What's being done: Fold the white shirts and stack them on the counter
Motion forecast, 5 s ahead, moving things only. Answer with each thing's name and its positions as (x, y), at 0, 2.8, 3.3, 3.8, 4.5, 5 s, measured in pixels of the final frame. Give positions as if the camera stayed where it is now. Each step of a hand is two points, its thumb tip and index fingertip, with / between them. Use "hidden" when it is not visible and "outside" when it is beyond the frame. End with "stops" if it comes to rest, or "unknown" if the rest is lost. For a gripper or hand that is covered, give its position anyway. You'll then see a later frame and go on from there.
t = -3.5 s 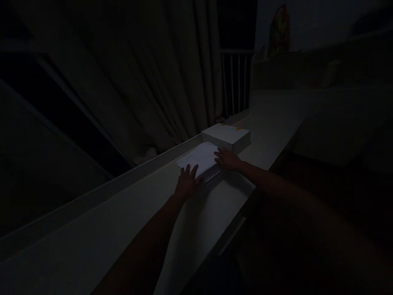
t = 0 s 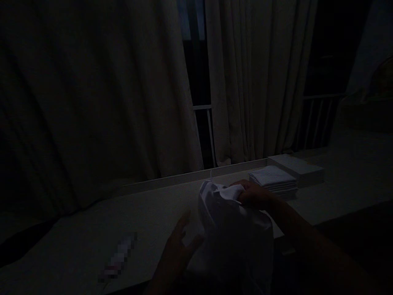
white long-sleeved collared shirt: (232, 234) (189, 249) (190, 291) (205, 236) (205, 241) (205, 241)
right hand: (240, 204)/(233, 200) (277, 134)/(275, 137) (279, 204)/(284, 208) (228, 175)/(230, 174) (228, 249)/(228, 232) (223, 214)/(222, 207)

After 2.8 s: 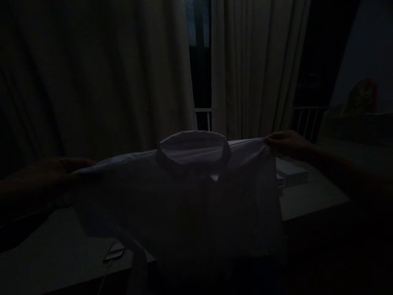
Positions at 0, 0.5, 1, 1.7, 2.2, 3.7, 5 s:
white long-sleeved collared shirt: (193, 221) (195, 250) (202, 223) (202, 228) (202, 228) (201, 226) (199, 226)
right hand: (266, 134)/(264, 137) (265, 189)/(269, 193) (225, 171)/(226, 171) (222, 235)/(222, 222) (218, 207)/(218, 200) (205, 194)/(205, 195) (204, 194)/(203, 192)

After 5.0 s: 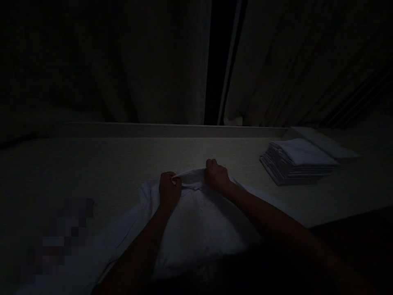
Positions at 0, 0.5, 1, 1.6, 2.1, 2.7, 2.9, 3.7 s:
white long-sleeved collared shirt: (201, 227) (201, 227) (201, 224) (202, 223) (203, 217) (203, 213) (203, 214) (204, 221)
left hand: (177, 178)/(176, 176) (179, 177)/(176, 173) (181, 179)/(181, 176) (180, 176)/(179, 174) (182, 168)/(182, 162) (191, 168)/(187, 163) (195, 172)/(190, 171) (201, 180)/(197, 181)
right hand: (211, 170)/(209, 165) (209, 167)/(207, 160) (215, 183)/(214, 174) (208, 174)/(206, 168) (208, 168)/(208, 161) (209, 166)/(209, 164) (207, 168)/(209, 162) (201, 176)/(199, 170)

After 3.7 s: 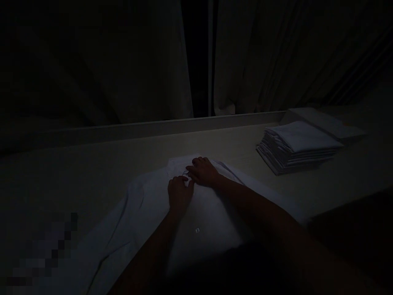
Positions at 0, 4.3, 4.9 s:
white long-sleeved collared shirt: (196, 225) (189, 231) (191, 229)
left hand: (192, 181)/(188, 181) (162, 240)/(150, 222) (153, 238)/(148, 231)
right hand: (191, 176)/(189, 169) (202, 213)/(211, 201) (233, 250)/(227, 214)

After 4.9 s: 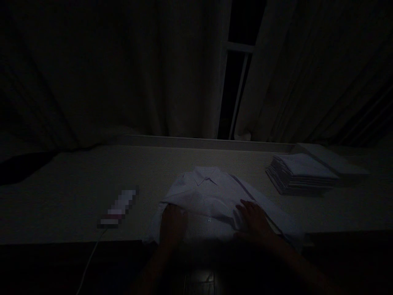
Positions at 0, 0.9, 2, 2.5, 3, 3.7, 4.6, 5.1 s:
white long-sleeved collared shirt: (210, 213) (212, 209) (210, 209) (212, 206) (214, 208) (210, 206) (202, 210) (211, 210)
left hand: (185, 212)/(180, 208) (191, 205)/(188, 204) unknown
right hand: (238, 234)/(236, 208) (232, 181)/(228, 176) (235, 195)/(235, 188) (238, 183)/(237, 178) (240, 183)/(238, 178) (242, 183)/(240, 181) (172, 167)/(174, 165) (198, 168)/(199, 169)

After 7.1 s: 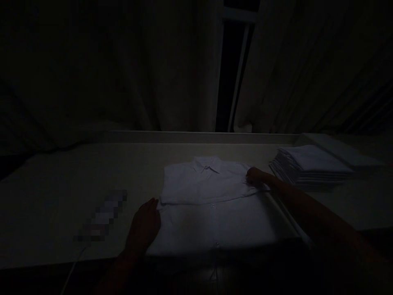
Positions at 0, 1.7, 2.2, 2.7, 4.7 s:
white long-sleeved collared shirt: (215, 207) (203, 209) (194, 212) (191, 215) (204, 203)
left hand: (158, 211)/(158, 200) (152, 204)/(154, 197) (145, 210)/(148, 203) (145, 211)/(146, 209) unknown
right hand: (243, 178)/(243, 174) (163, 174)/(167, 170) unknown

